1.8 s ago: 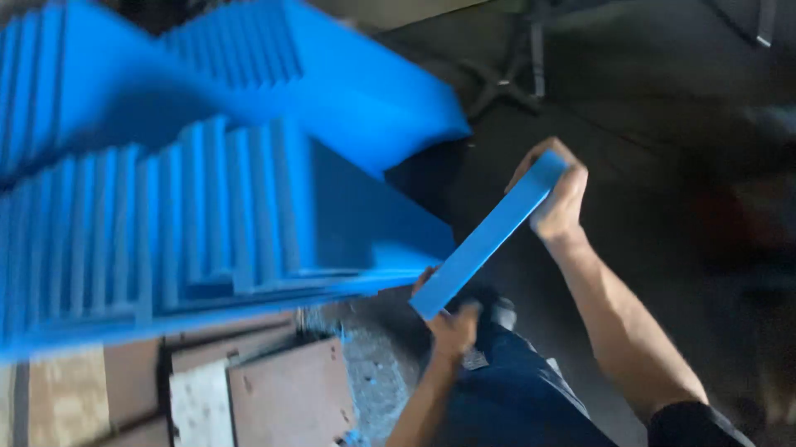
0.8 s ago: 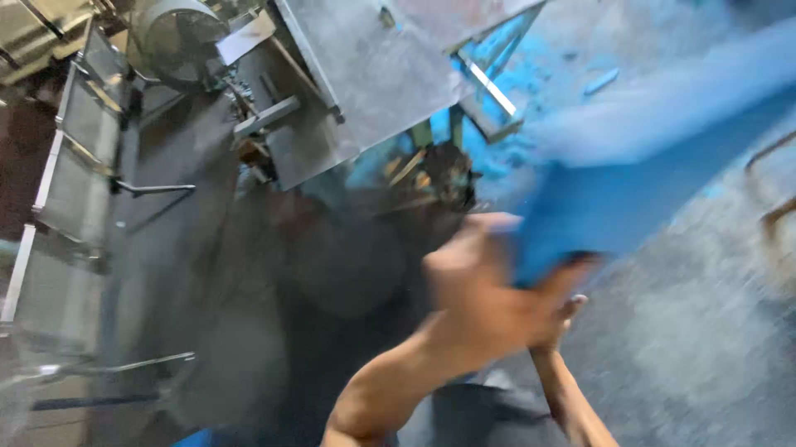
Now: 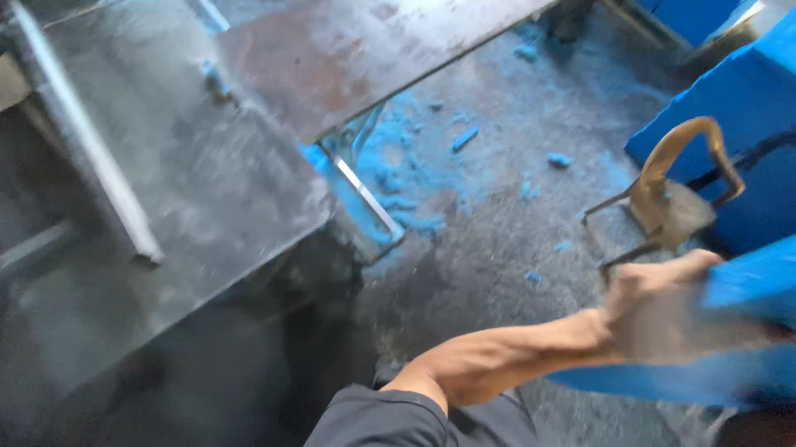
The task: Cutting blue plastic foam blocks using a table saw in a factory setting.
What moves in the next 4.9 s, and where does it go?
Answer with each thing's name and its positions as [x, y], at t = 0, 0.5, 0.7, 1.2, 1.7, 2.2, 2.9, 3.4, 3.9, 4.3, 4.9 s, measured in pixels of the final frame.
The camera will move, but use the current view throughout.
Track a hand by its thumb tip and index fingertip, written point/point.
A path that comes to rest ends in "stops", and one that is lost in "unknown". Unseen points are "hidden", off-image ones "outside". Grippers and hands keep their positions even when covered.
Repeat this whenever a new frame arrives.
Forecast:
long blue plastic board: [734, 329] [604, 179] [555, 68] [499, 12] outside outside outside outside outside outside outside
rusty metal sliding saw table: [373, 50] [373, 50] [373, 50] [373, 50] [373, 50] [373, 50] [363, 25] outside outside outside outside
right hand: [627, 313]/[592, 291] [663, 158]/[626, 157] [609, 87]/[580, 92] [514, 15]/[493, 23] outside outside outside outside outside outside outside

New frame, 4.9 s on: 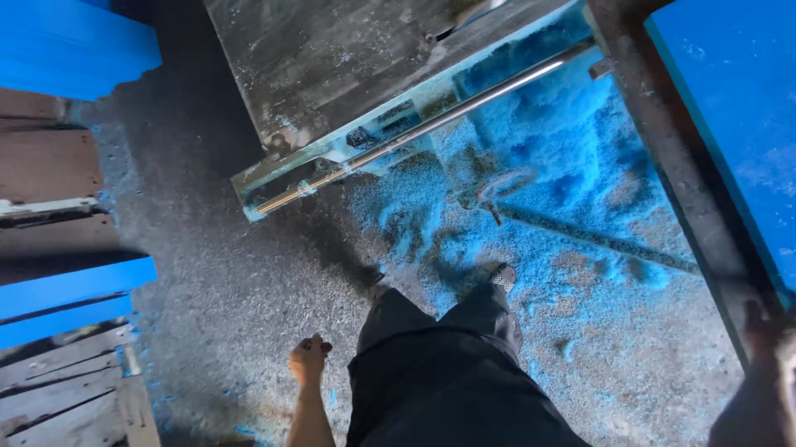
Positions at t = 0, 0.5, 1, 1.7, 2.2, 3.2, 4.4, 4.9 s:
rusty metal sliding saw table: [696, 174] [577, 63] stops
left hand: [319, 333]/[321, 338] [277, 341]/[280, 339] [227, 268]/[232, 266] [196, 185]/[196, 194] [207, 87]/[215, 98] outside outside outside
right hand: [735, 298]/[764, 297] [489, 290]/[501, 280] [418, 262]/[431, 263] [355, 278]/[369, 276] [284, 186]/[299, 186] [300, 126]/[317, 130] stops

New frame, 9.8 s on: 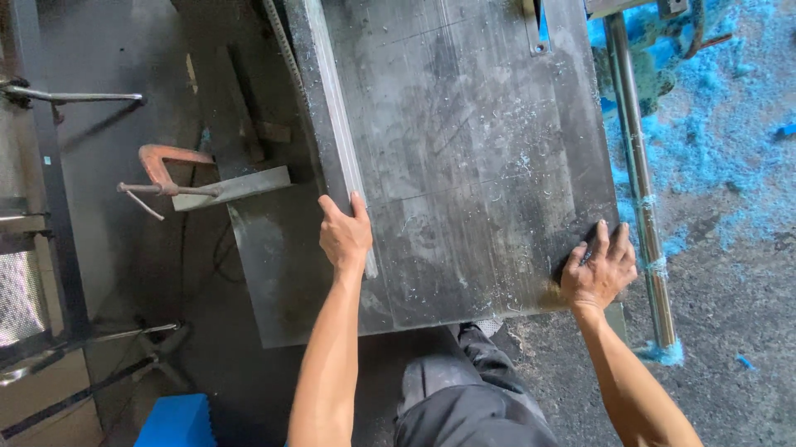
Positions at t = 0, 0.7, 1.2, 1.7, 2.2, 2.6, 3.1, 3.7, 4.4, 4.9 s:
left hand: [356, 194]/[336, 206] [358, 192]/[337, 204] [357, 194]/[335, 205] [356, 192]/[335, 204] [356, 191]/[335, 203] [357, 189]/[335, 201] [357, 190]/[334, 201] [357, 187]/[335, 198] [358, 189]/[319, 174] [364, 182]/[330, 169]
right hand: [579, 249]/[603, 223] [582, 248]/[604, 223] [582, 247]/[606, 222] [582, 247]/[606, 222] [581, 246]/[605, 220] [583, 246]/[607, 222] [583, 249]/[607, 225] [583, 247]/[607, 224] [568, 251]/[576, 226] [510, 200]/[502, 174]

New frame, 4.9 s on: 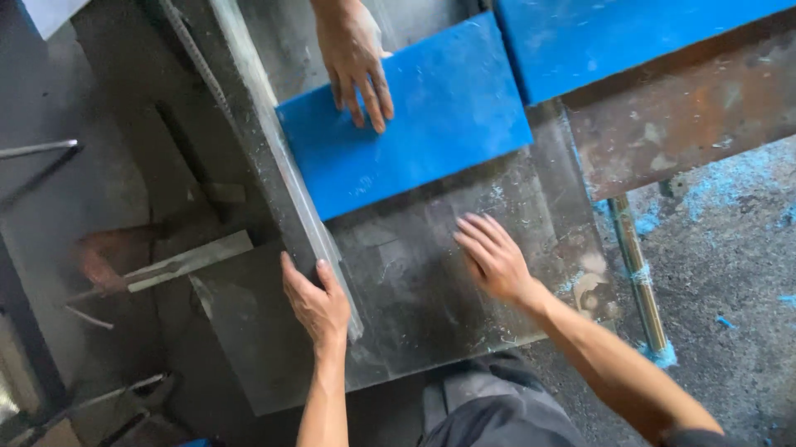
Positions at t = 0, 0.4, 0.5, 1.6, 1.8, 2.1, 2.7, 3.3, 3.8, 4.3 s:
short blue plastic block: [404, 118] [428, 194] [437, 212] [615, 430] [698, 415] outside outside outside hidden hidden
left hand: [323, 261]/[284, 252] [314, 267]/[276, 259] [319, 298]/[274, 302] unknown
right hand: [473, 252]/[461, 230] [437, 159]/[437, 132] [446, 179]/[450, 150] [595, 367]/[601, 354] [687, 359]/[677, 345] outside outside outside outside outside

